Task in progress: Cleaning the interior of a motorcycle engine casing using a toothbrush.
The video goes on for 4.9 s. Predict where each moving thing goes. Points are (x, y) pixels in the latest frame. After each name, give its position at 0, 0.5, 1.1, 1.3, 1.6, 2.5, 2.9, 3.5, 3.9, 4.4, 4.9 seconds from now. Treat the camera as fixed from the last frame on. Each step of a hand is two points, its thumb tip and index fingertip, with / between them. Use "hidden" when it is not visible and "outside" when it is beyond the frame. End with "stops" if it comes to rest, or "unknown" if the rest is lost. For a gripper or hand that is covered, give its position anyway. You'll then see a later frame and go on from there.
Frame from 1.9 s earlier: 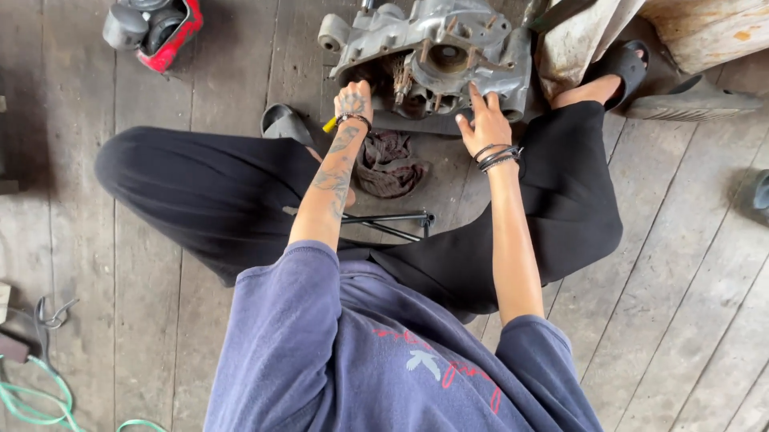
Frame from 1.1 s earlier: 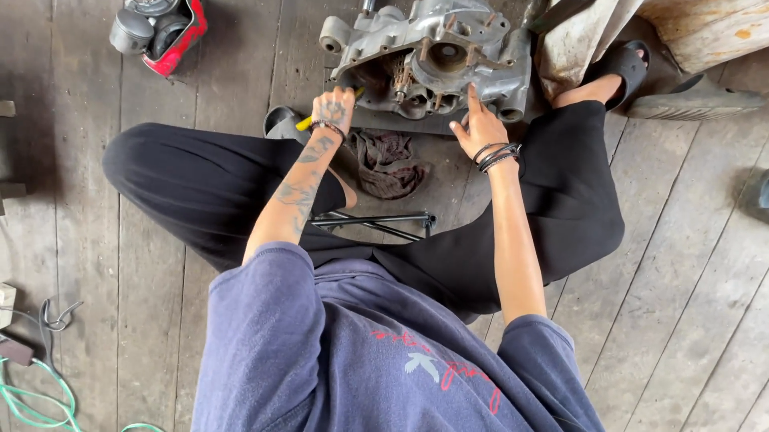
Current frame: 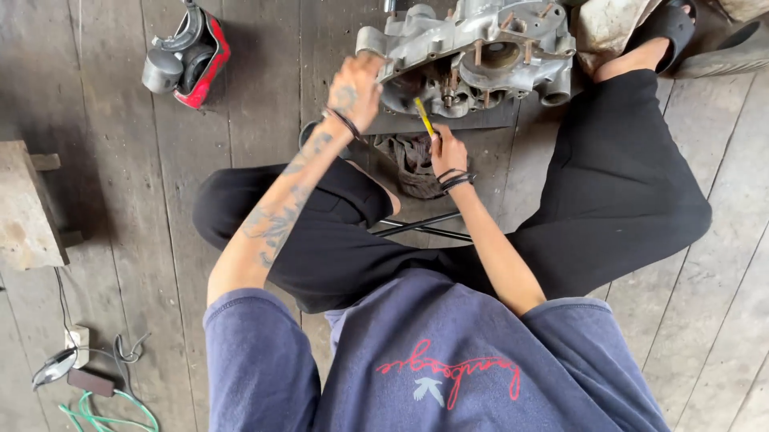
yellow toothbrush: (427, 121) (414, 109) (415, 124) (407, 115) (413, 118) (411, 106) (408, 99) (399, 103) (394, 98) (407, 100) (407, 98)
left hand: (368, 87)/(387, 60) (396, 63)/(398, 28) (399, 65)/(406, 37) (400, 62)/(406, 36) (399, 64)/(405, 37) (396, 64)/(406, 39) (396, 64)/(405, 38) (392, 63)/(400, 39) stops
right hand: (437, 138)/(434, 127) (425, 120)/(420, 109) (421, 130)/(417, 121) (415, 124)/(412, 116) (424, 131)/(424, 129) (416, 102)/(409, 118) (412, 102)/(403, 108) (403, 104)/(391, 117) (394, 101)/(384, 111) (411, 110)/(416, 109) (413, 104)/(420, 99)

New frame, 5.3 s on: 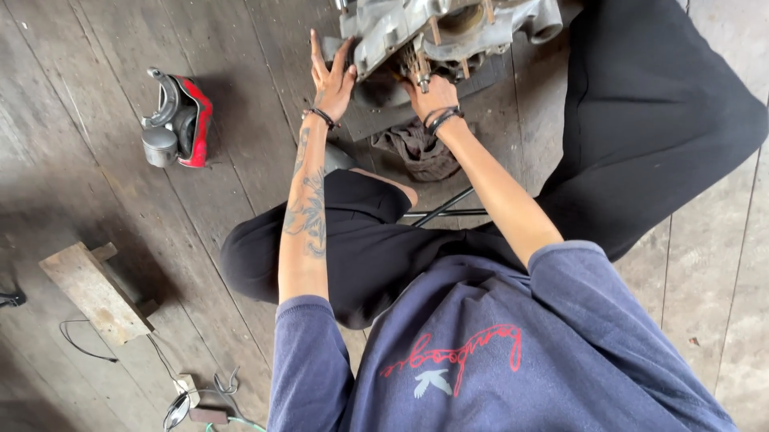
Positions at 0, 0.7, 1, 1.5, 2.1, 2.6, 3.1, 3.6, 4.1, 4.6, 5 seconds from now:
yellow toothbrush: (400, 82) (392, 82) (387, 89) (391, 86) (390, 90) (401, 104) (389, 94) (393, 96) (401, 82) (401, 88) (398, 93)
right hand: (408, 84)/(416, 82) (398, 87)/(400, 79) (396, 93)/(404, 96) (401, 91)/(409, 87) (401, 95)/(409, 98) (410, 122)/(408, 95) (391, 104)/(392, 89) (404, 114)/(398, 102) (403, 82)/(408, 75) (404, 90)/(405, 87) (412, 114)/(410, 100)

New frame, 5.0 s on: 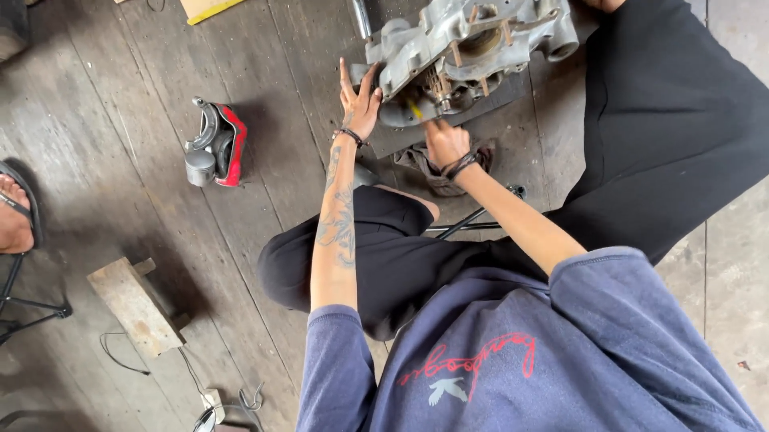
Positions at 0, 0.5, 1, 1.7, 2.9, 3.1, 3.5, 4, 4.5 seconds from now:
yellow toothbrush: (418, 113) (421, 109) (416, 112) (411, 110) (424, 108) (432, 105) (416, 114) (428, 77) (422, 75)
left hand: (381, 88)/(377, 64) (384, 83)/(381, 59) (384, 80)/(380, 57) (380, 81)/(378, 57) (381, 79)/(378, 54) (379, 79)/(377, 54) (380, 73)/(377, 51) (368, 49)/(362, 24) (367, 58)/(360, 28)
right hand: (432, 132)/(429, 119) (433, 126)/(428, 112) (424, 124)/(421, 112) (428, 120)/(423, 112) (435, 126)/(432, 113) (444, 122)/(436, 104) (421, 127)/(424, 113) (427, 89)/(431, 81) (430, 86)/(425, 66)

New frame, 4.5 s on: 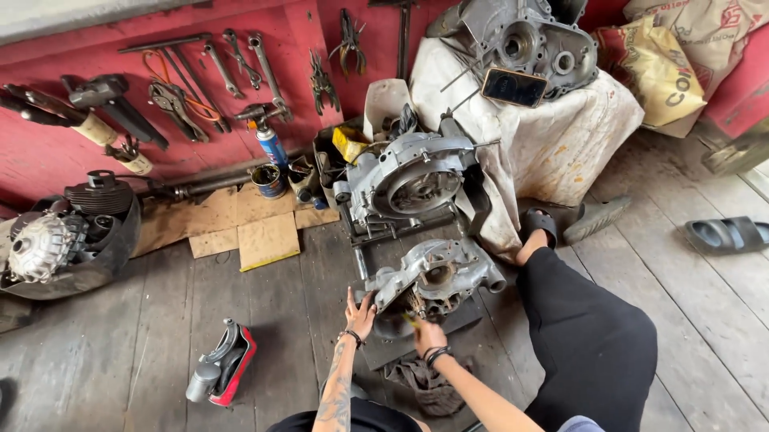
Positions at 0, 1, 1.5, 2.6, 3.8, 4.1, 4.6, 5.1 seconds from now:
yellow toothbrush: (413, 322) (408, 316) hidden (411, 309) (436, 289) (433, 284) (425, 303) (427, 296)
left hand: (376, 304)/(373, 288) (384, 298)/(381, 283) (389, 287)/(386, 270) (395, 289)/(392, 273) (391, 284)/(388, 268) stops
right hand: (420, 330)/(415, 316) (410, 319)/(412, 309) (412, 300)/(415, 292) (416, 313)/(413, 311) (443, 297)/(441, 291) (441, 292)/(440, 288) (434, 311)/(429, 306) (435, 304)/(431, 300)

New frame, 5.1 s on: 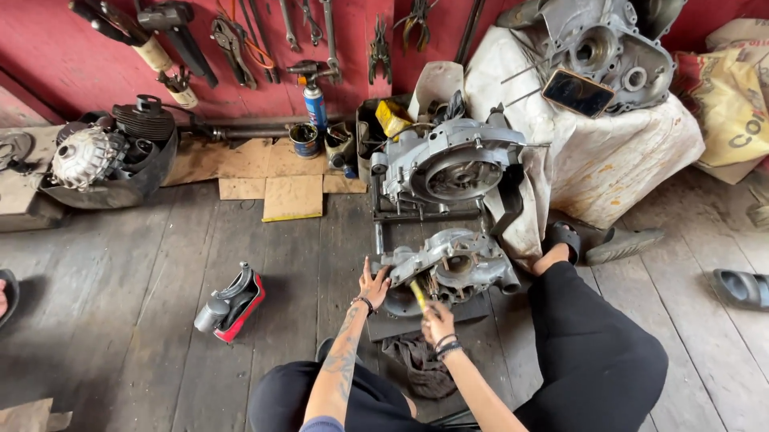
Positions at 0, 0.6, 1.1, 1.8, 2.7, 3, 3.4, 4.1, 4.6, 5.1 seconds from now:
yellow toothbrush: (421, 298) (407, 306) (408, 302) (408, 308) (410, 316) (413, 319) (405, 318) (414, 310) (401, 328) (409, 306)
right hand: (427, 307)/(424, 302) (410, 312)/(409, 310) (411, 307)/(412, 303) (411, 313)/(409, 310) (414, 325)/(415, 315) (416, 328)/(418, 317) (410, 326)/(408, 322) (421, 315)/(417, 314) (410, 333)/(406, 329) (415, 317)/(412, 312)

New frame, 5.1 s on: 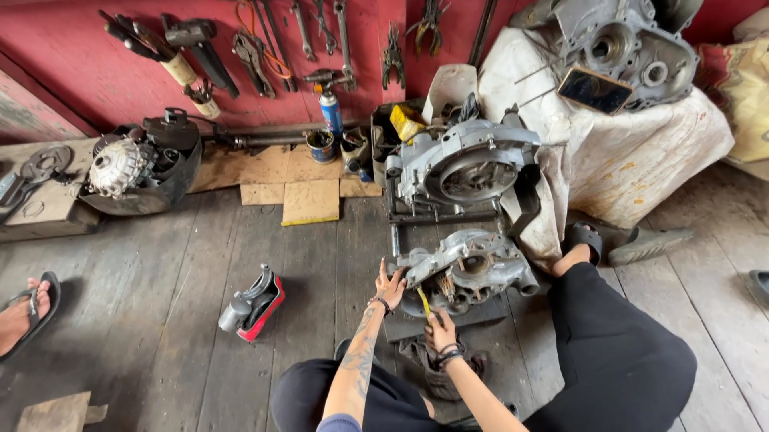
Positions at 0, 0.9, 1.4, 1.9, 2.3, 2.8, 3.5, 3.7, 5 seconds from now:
yellow toothbrush: (425, 304) (432, 315) (422, 317) (444, 321) (451, 323) (445, 322) (440, 300) (450, 295) (415, 298)
left hand: (405, 279)/(406, 263) (403, 279)/(404, 267) (403, 278)/(404, 266) (403, 280)/(403, 267) (403, 283)/(403, 270) (404, 288)/(404, 275) (397, 262)/(400, 248) (401, 265)/(404, 251) (397, 269)/(399, 255)
right hand: (432, 314)/(429, 309) (433, 321)/(437, 310) (425, 325)/(426, 317) (445, 329)/(447, 317) (451, 329)/(458, 325) (439, 326)/(441, 332) (440, 310)/(443, 307) (454, 307)/(454, 293) (415, 302)/(431, 299)

